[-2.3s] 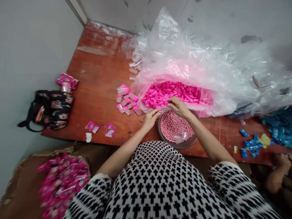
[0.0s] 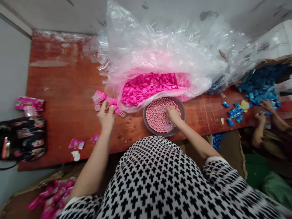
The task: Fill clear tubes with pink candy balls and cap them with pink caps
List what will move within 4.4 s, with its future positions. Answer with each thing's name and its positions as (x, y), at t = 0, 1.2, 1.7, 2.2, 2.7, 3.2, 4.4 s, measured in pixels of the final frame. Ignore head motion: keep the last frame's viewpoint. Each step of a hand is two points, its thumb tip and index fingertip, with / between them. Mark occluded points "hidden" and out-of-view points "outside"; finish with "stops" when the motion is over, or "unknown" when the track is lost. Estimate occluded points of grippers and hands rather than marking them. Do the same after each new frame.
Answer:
clear plastic tube: (168, 113) (156, 113) (157, 113) (155, 115) (146, 112) (148, 107) (149, 113)
pink cap: hidden hidden hidden hidden (150, 80) (147, 102) (149, 108)
left hand: (118, 106)/(114, 100) (149, 111)/(149, 110) (157, 115)/(158, 111) (154, 116)/(155, 112) (148, 113)/(149, 109) (148, 108)/(149, 105) (148, 111)/(149, 108)
right hand: (166, 111)/(163, 108) (157, 115)/(155, 116) (159, 116)/(157, 110) (157, 117)/(153, 111) (153, 83)/(150, 83) (151, 104)/(148, 102) (148, 118)/(148, 103)

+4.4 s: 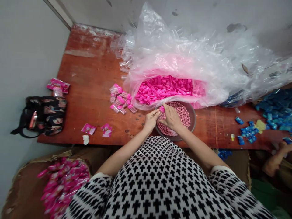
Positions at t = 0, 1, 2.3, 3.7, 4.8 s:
clear plastic tube: hidden (178, 122) (164, 117) (161, 111) (166, 111)
pink cap: hidden hidden hidden (183, 92) (168, 106)
right hand: (159, 119)/(162, 104) (176, 121)/(174, 119) (165, 120)/(165, 117) (183, 92)/(183, 90) (170, 112)/(168, 108)

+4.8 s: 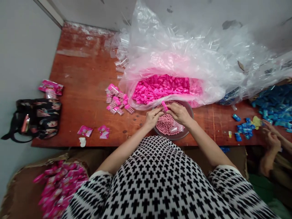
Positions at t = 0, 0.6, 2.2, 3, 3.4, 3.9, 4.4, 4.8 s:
clear plastic tube: (163, 111) (165, 112) (119, 100) hidden hidden hidden hidden hidden
pink cap: (165, 106) (166, 109) (121, 95) hidden hidden hidden hidden hidden
clear plastic tube: hidden hidden (174, 127) (167, 117) (164, 115) (153, 115) (163, 117) (164, 115)
left hand: (163, 112)/(165, 108) (165, 114)/(166, 114) (126, 99)/(121, 92) (166, 118)/(167, 117) (168, 118)/(164, 116) (155, 115)/(156, 114) (163, 119)/(164, 116) (163, 118)/(165, 116)
right hand: (167, 111)/(164, 107) (167, 114)/(162, 105) (174, 129)/(172, 127) (169, 118)/(166, 117) (166, 121)/(163, 116) (162, 120)/(160, 120) (165, 121)/(164, 117) (168, 120)/(164, 115)

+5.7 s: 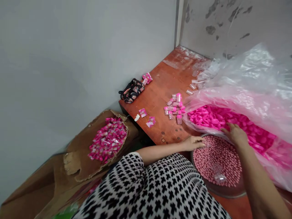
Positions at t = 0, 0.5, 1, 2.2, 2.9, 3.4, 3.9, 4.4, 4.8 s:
clear plastic tube: (205, 142) (206, 140) (217, 146) (216, 153) (215, 147) (220, 153) (216, 155) (173, 114) hidden
pink cap: hidden (239, 131) (225, 149) (220, 154) (225, 151) (228, 156) (222, 155) (174, 110) hidden
left hand: (205, 145)/(208, 143) (209, 142)/(209, 139) (220, 145)/(220, 142) (218, 155)/(221, 154) (217, 148)/(218, 145) (221, 154)/(224, 154) (218, 153)/(221, 153) (178, 115)/(179, 113) (117, 101)/(117, 97)
right hand: (222, 127)/(225, 123) (237, 132)/(236, 128) (230, 155)/(227, 150) (221, 157)/(218, 154) (228, 161)/(232, 150) (233, 160)/(231, 156) (223, 152)/(218, 152) (208, 145)/(204, 143) (162, 119)/(163, 119)

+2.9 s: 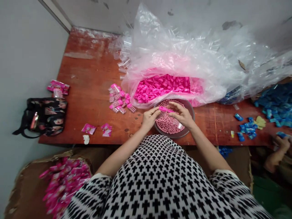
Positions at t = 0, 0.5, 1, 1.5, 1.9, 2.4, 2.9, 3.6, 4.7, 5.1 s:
black floral handbag: (46, 116) (46, 116) (46, 116) (46, 116) (46, 116) (43, 118) (37, 119) (47, 122) (43, 116) (43, 116)
clear plastic tube: (160, 111) (163, 113) (164, 116) (118, 108) hidden hidden hidden hidden hidden hidden
pink cap: (165, 109) (168, 111) (167, 113) (116, 104) hidden hidden hidden hidden hidden hidden
left hand: (161, 111)/(162, 108) (164, 113)/(167, 111) (164, 114)/(166, 112) (122, 106)/(123, 103) (17, 146)/(12, 141) outside/(12, 125) outside outside (75, 110)/(84, 109) (142, 125)/(144, 122)
right hand: (169, 115)/(168, 106) (171, 112)/(170, 109) (166, 111)/(163, 113) (156, 113)/(155, 113) (105, 121)/(108, 120) (27, 123)/(17, 121) (31, 113)/(22, 115) (24, 118)/(29, 117) (100, 127)/(97, 128) (167, 125)/(167, 124)

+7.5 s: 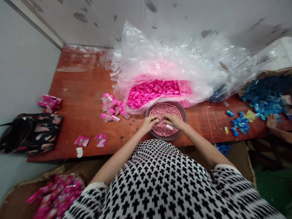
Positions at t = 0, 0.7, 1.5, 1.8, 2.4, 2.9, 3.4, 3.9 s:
clear plastic tube: (161, 120) (152, 113) (150, 102) (152, 107) (153, 115) (156, 119) (154, 116) (114, 109)
pink cap: hidden (158, 88) (155, 101) (159, 101) (155, 112) (156, 116) (153, 111) (117, 103)
left hand: (160, 121)/(160, 117) (155, 113)/(156, 112) (149, 99)/(149, 98) (152, 108)/(153, 106) (154, 115)/(156, 114) (156, 119)/(157, 121) (153, 114)/(153, 113) (120, 108)/(118, 104)
right hand: (162, 122)/(162, 121) (157, 88)/(157, 88) (156, 104)/(155, 100) (160, 106)/(159, 104) (158, 116)/(153, 111) (156, 123)/(150, 113) (152, 120)/(153, 108) (169, 122)/(168, 118)

